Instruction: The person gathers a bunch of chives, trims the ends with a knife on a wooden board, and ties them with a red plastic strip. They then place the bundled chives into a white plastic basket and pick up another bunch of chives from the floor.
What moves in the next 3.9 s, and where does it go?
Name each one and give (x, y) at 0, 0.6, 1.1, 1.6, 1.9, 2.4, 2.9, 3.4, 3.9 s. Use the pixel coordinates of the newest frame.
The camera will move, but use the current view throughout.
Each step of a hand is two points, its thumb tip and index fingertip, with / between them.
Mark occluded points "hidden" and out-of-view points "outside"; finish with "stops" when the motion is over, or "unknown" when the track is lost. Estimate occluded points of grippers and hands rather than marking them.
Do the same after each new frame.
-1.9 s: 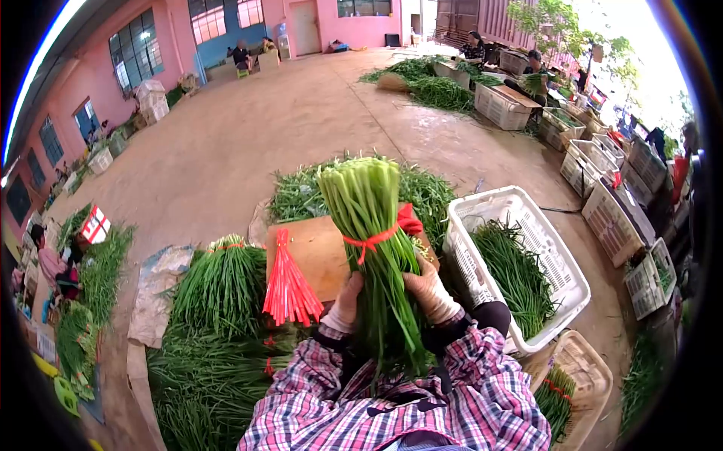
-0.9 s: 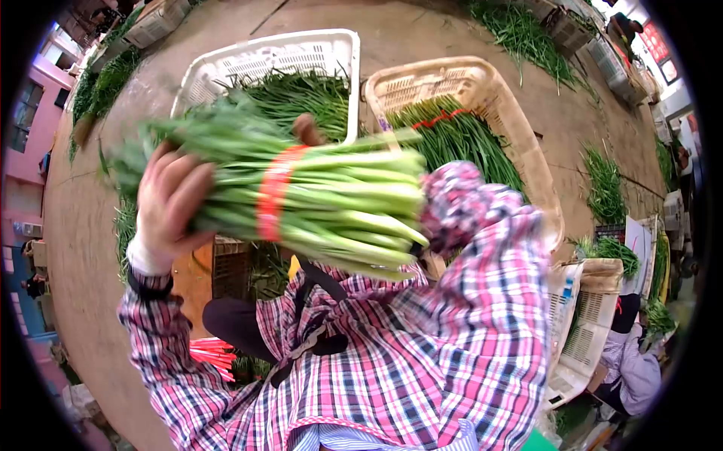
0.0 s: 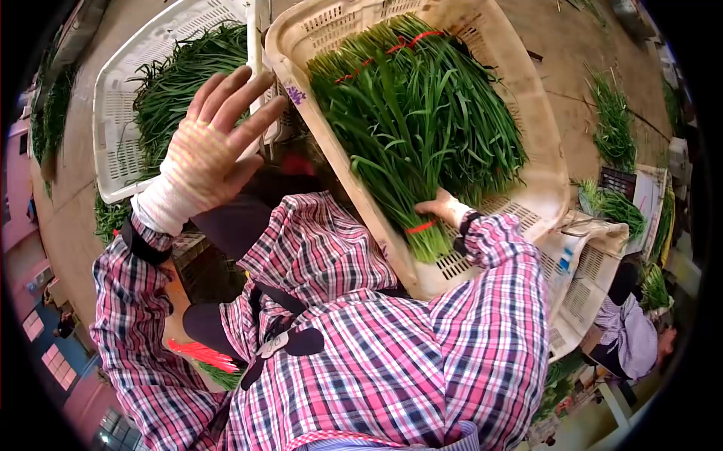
chive bundle tied with red strip: (404, 180) (396, 173) (377, 151) (285, 264) (285, 264) hidden hidden hidden hidden
cleaver with black handle: (169, 189) (169, 189) (169, 189) (169, 189) (169, 189) (170, 137) (154, 116) (137, 94) (135, 126)
red cloth: (125, 238) (125, 238) (125, 238) (125, 238) (125, 238) (125, 238) (142, 108) (123, 126) (133, 149)
left hand: (247, 152)/(283, 93) (260, 177)/(289, 115) (266, 186)/(285, 127) (170, 295)/(145, 265) (145, 310)/(127, 297) (107, 224)/(98, 213) (129, 118)/(130, 115) (125, 139)/(122, 133) (125, 254)/(116, 247)
right hand: (417, 210)/(422, 188) (417, 209)/(433, 189) (370, 177)/(371, 142) (399, 157)/(401, 124) (178, 105)/(167, 85) (171, 156)/(158, 145) (147, 204)/(148, 200) (143, 108)/(142, 97) (143, 220)/(147, 219)

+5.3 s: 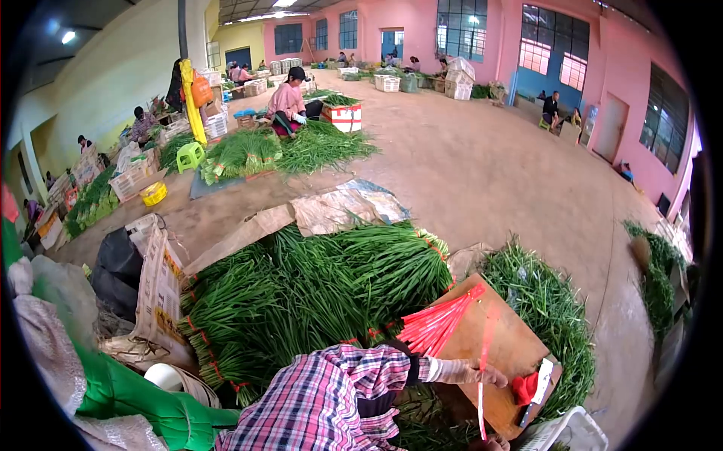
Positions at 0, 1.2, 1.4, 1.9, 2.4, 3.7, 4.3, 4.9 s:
single red plastic strip: (482, 366) (480, 358) (479, 340) (508, 365) stops
left hand: (487, 380)/(502, 380) (480, 354)/(470, 361) (479, 341)/(469, 349) (479, 348)/(465, 359) (511, 410)/(501, 417) unknown
right hand: (491, 437)/(485, 439) (505, 426)/(533, 414) outside unknown

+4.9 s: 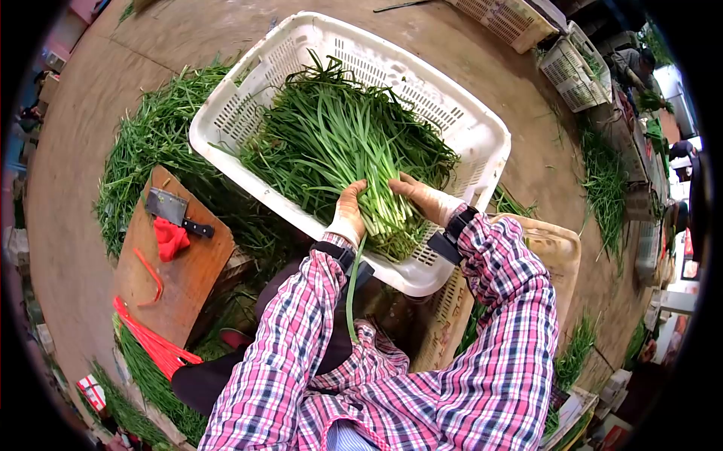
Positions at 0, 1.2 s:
bunch of loose chives: (365, 169) (336, 169)
left hand: (362, 181)/(370, 178) (325, 171)/(346, 174)
right hand: (394, 182)/(400, 179) (395, 205)/(395, 184)

